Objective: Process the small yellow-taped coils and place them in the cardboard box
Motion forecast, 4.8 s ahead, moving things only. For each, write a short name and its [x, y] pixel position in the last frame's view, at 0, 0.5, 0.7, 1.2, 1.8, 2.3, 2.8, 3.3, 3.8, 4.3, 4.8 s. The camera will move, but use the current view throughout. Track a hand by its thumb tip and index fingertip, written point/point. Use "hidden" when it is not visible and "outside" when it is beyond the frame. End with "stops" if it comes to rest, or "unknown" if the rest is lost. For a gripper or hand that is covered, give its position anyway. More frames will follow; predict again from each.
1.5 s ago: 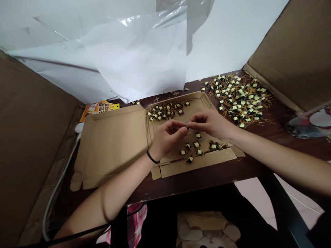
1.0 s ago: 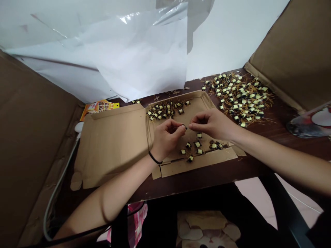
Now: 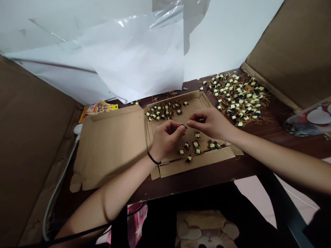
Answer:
right hand: [185, 123]/[189, 127] [186, 126]/[190, 130] [187, 126]/[190, 131] [189, 127]/[192, 130] [186, 126]/[190, 131] [187, 127]/[191, 132] [188, 130]/[191, 135] [187, 125]/[188, 127] [191, 123]/[192, 126] stops

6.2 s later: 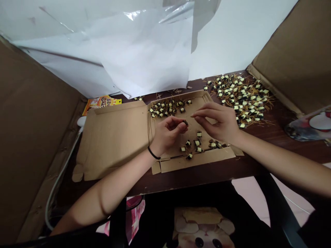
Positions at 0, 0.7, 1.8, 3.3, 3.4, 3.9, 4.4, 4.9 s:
right hand: [196, 117]/[190, 119] [193, 128]/[184, 128] [196, 127]/[183, 126] [187, 121]/[193, 125] [188, 121]/[193, 125] [190, 121]/[194, 125] stops

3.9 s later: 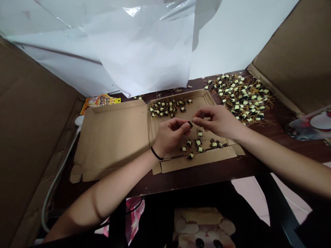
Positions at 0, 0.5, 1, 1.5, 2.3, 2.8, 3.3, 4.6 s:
small yellow-taped coil with copper leads: [190, 125] [190, 126] [190, 125] [189, 124] [189, 122] [188, 124] [186, 121] [182, 119]
left hand: [193, 125]/[189, 125] [193, 126]/[190, 126] [192, 125]/[190, 126] [193, 124]/[188, 125] [192, 123]/[188, 123] [190, 124]/[186, 115] [189, 124]/[186, 111] [182, 115]/[182, 113]
right hand: [191, 121]/[195, 125] [190, 122]/[195, 126] [192, 122]/[194, 126] [192, 121]/[196, 126] [193, 119]/[194, 122] [188, 127]/[183, 121] [186, 123]/[183, 116] [185, 121]/[184, 115]

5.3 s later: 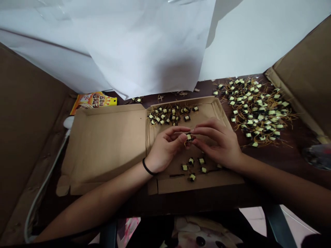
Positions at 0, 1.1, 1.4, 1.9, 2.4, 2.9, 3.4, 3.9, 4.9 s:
small yellow-taped coil with copper leads: [189, 137] [188, 140] [188, 141] [189, 140] [188, 141] [191, 142] stops
left hand: [188, 135]/[189, 130] [190, 138]/[188, 132] [190, 140]/[189, 130] [190, 141]/[189, 134] [190, 141]/[189, 131] [189, 142]/[191, 133] [190, 142]/[189, 132] [193, 143]/[190, 133] [199, 144]/[191, 152]
right hand: [193, 139]/[189, 135] [192, 141]/[187, 136] [193, 143]/[191, 136] [193, 143]/[190, 139] [190, 144]/[189, 134] [192, 146]/[190, 139] stops

